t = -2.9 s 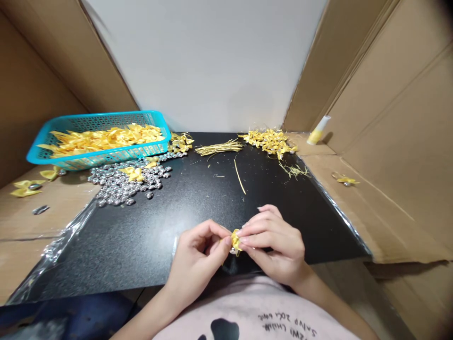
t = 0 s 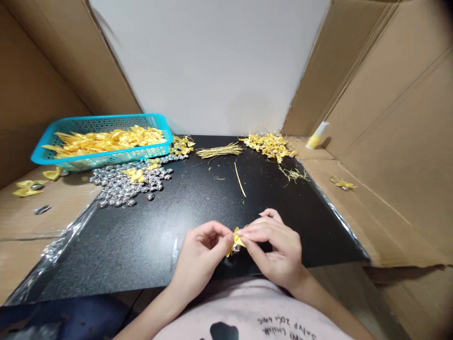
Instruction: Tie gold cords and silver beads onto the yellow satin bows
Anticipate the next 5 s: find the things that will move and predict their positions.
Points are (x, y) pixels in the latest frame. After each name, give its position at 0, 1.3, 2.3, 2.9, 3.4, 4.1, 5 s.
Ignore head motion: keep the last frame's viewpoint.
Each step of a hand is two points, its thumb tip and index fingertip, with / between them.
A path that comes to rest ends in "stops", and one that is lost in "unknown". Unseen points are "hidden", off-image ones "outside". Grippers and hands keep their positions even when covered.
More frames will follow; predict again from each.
yellow satin bow with silver bead: (236, 242) (239, 251) (235, 204) (233, 207) (231, 210) (235, 222) (222, 213)
gold cord threaded on a needle: hidden hidden (249, 225) (249, 226) (248, 227) (250, 229) (250, 235)
left hand: (235, 234)/(233, 244) (240, 237)/(237, 245) (237, 197)/(233, 203) (237, 199)/(232, 206) (238, 200)/(233, 210) (237, 215)/(234, 221) (228, 213)/(227, 220)
right hand: (245, 236)/(244, 245) (243, 239)/(245, 247) (235, 195)/(239, 198) (235, 198)/(238, 202) (231, 204)/(237, 203) (238, 218)/(237, 216) (229, 218)/(230, 220)

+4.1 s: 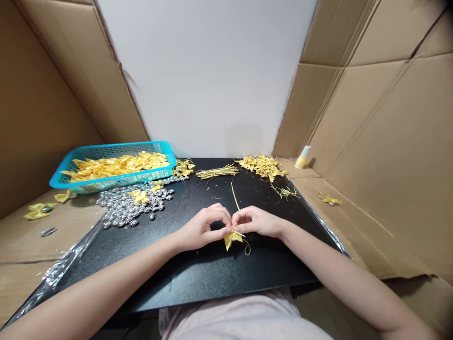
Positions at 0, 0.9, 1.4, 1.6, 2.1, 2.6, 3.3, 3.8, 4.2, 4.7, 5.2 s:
yellow satin bow with silver bead: (232, 237) (220, 229) (220, 230) (220, 229) (221, 231) (223, 233) (222, 232) (222, 233) (219, 235) (220, 235) (221, 231)
left hand: (234, 230)/(231, 237) (226, 230)/(225, 236) (226, 232)/(226, 236) (225, 232)/(225, 237) (225, 234)/(226, 237) (225, 236)/(225, 240) (227, 232)/(225, 236) (228, 235)/(227, 238) (225, 236)/(223, 238) (227, 234)/(220, 236) (224, 226)/(222, 231)
right hand: (234, 233)/(234, 232) (227, 234)/(227, 237) (229, 235)/(228, 237) (228, 234)/(227, 238) (228, 236)/(228, 241) (233, 232)/(233, 233) (230, 234)/(232, 235) (226, 239)/(229, 238) (224, 239)/(228, 238) (223, 232)/(226, 229) (227, 225)/(232, 231)

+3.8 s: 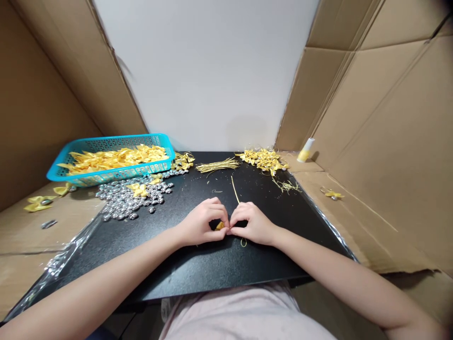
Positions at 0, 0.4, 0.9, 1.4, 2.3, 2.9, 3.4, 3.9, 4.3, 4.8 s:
gold cord threaded on a needle: (243, 242) (242, 242) (242, 242) (242, 244) (233, 213) (234, 214) (234, 209) (250, 196) (255, 193) (258, 193)
left hand: (228, 229)/(227, 232) (225, 229)/(222, 232) (227, 228)/(219, 229) (224, 220)/(222, 225) (223, 219)/(223, 223) (222, 223)/(222, 227) (221, 221)/(220, 224) (226, 223)/(219, 226) stops
right hand: (226, 233)/(229, 232) (224, 232)/(227, 232) (223, 226)/(226, 223) (227, 219)/(232, 224) (241, 195)/(242, 206) (239, 195)/(240, 202) (247, 182)/(253, 191) (286, 162)/(285, 167) (298, 159)/(296, 165) (306, 158)/(303, 162)

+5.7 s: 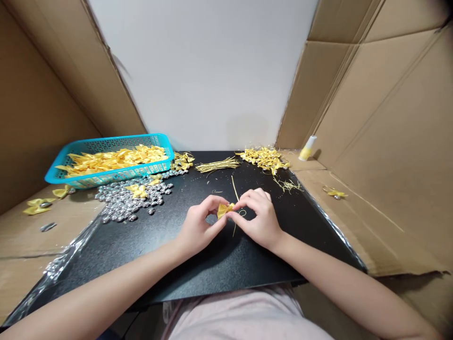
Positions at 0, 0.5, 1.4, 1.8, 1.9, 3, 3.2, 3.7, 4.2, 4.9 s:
yellow satin bow with silver bead: (224, 211) (225, 211) (205, 187) (211, 193) (214, 197) (228, 215) (225, 217) (213, 204) (229, 216) (223, 214)
gold cord threaded on a needle: (239, 217) (238, 218) (224, 195) (232, 193) (236, 199) hidden hidden (228, 213) (239, 218) (232, 219)
left hand: (228, 216)/(227, 208) (226, 214)/(225, 213) (207, 184)/(197, 183) (215, 191)/(209, 189) (219, 198)/(215, 197) (229, 211)/(226, 208) (229, 210)/(226, 214) (215, 194)/(213, 200) (230, 211)/(227, 218) (228, 203)/(225, 213)
right hand: (229, 213)/(235, 213) (231, 209)/(236, 212) (261, 229)/(260, 234) (269, 188)/(267, 206) (263, 190)/(261, 205) (230, 212)/(232, 215) (231, 212)/(232, 217) (241, 222)/(245, 225) (224, 220)/(231, 221) (232, 216)/(234, 224)

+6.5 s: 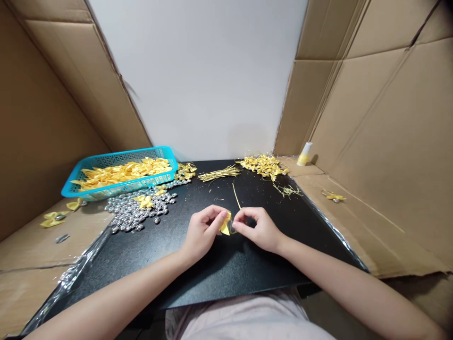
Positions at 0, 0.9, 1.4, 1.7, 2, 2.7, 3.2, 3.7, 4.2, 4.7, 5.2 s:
yellow satin bow with silver bead: (226, 224) (235, 228) (233, 227) (235, 227) (234, 228) (237, 232) (236, 236) (236, 236) (233, 226) (239, 227) (238, 239)
left hand: (229, 213)/(229, 218) (234, 218)/(233, 223) (232, 216)/(231, 221) (233, 219)/(229, 225) (235, 222)/(226, 223) (232, 229)/(232, 234) (232, 225)/(229, 234) (233, 226)/(229, 235) (233, 226)/(228, 237) (230, 228)/(229, 235) (230, 232)/(232, 236)
right hand: (233, 224)/(235, 230) (239, 216)/(240, 220) (237, 226)/(238, 232) (239, 225)/(240, 231) (238, 224)/(238, 230) (240, 225)/(239, 230) (239, 230)/(241, 236) (237, 230)/(241, 237) (237, 230)/(238, 236) (237, 233)/(234, 223) (238, 230)/(239, 234)

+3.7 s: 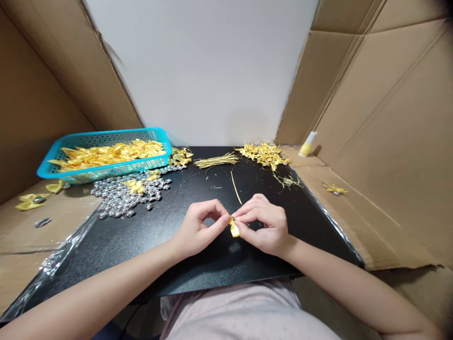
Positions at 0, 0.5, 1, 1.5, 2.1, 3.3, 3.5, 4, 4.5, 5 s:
yellow satin bow with silver bead: (234, 227) (231, 216) (237, 218) (236, 230) (238, 240) (234, 246) (236, 245) (235, 242) stops
gold cord threaded on a needle: hidden hidden hidden hidden (230, 238) (235, 248) (237, 246) (245, 235) (240, 221) (239, 218)
left hand: (231, 216)/(226, 225) (230, 216)/(224, 227) (227, 218)/(225, 225) (227, 222)/(229, 226) (229, 231)/(229, 237) (232, 234)/(228, 240) (233, 233)/(230, 240) (232, 229)/(229, 238) (230, 228)/(226, 236) (228, 226)/(228, 232)
right hand: (236, 221)/(239, 229) (235, 220)/(236, 227) (235, 224)/(232, 214) (236, 221)/(237, 225) (234, 228)/(241, 236) (237, 236)/(248, 243) (237, 235)/(248, 243) (242, 223)/(253, 236) (250, 209)/(260, 224) (245, 204)/(240, 216)

